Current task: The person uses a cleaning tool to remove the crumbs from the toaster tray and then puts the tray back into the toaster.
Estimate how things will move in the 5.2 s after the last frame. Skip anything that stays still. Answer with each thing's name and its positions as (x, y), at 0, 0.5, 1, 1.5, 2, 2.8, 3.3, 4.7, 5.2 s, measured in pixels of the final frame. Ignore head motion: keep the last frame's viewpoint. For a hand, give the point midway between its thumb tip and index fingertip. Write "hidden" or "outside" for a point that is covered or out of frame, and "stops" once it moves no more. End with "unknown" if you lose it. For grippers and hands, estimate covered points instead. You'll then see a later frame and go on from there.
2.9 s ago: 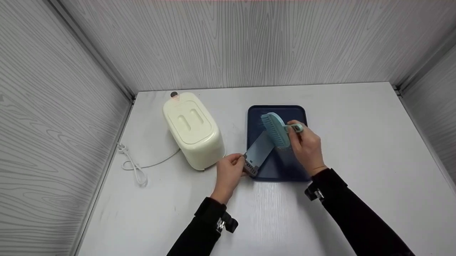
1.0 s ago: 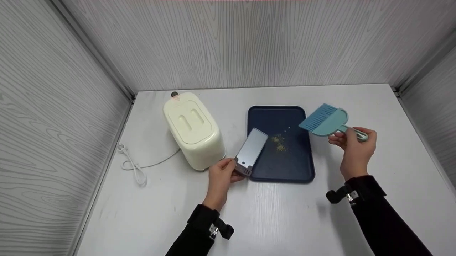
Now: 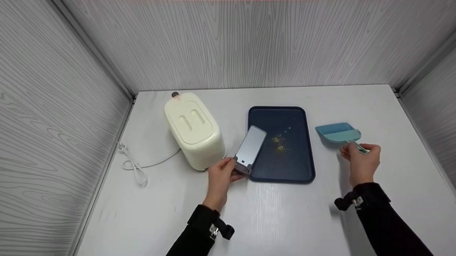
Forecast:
metal toaster crumb tray: (250, 149) (252, 150) (251, 149) (253, 148) (255, 144) (260, 140) (260, 139) (263, 137) (258, 144)
left hand: (234, 156) (235, 157) (235, 156) (237, 155) (240, 152) (247, 148) (249, 148) (251, 154) (219, 132)
right hand: (352, 140) (344, 151) (341, 157) (328, 144) (294, 146) (258, 158) (260, 155) (272, 149) (270, 156)

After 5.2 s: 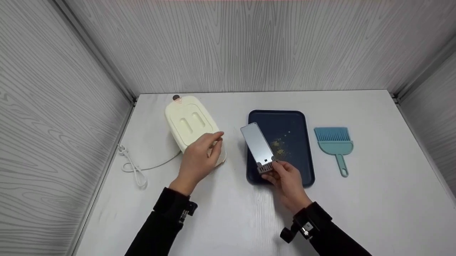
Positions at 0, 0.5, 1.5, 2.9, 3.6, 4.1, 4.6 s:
metal toaster crumb tray: (258, 147) (249, 161) (240, 176) (229, 178) (227, 176) stops
left hand: (220, 135) (214, 136) (215, 127) (216, 126) unknown
right hand: (269, 159) (263, 172) (255, 184) (241, 184) (235, 180) (232, 179) (232, 177)

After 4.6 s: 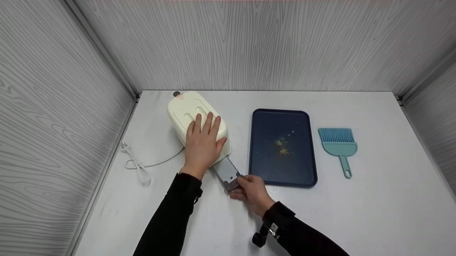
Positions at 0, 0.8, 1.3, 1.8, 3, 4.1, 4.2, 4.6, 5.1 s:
metal toaster crumb tray: (228, 173) (225, 169) (224, 168) (223, 167) (221, 165) stops
right hand: (234, 176) (229, 170) (227, 167) (224, 164) (221, 160) (220, 157) stops

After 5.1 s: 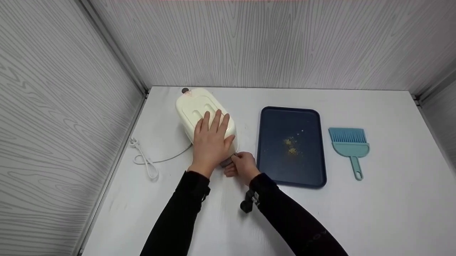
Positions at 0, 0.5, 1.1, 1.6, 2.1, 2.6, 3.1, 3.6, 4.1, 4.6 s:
right hand: (226, 155) (229, 153) (238, 139) (230, 146) stops

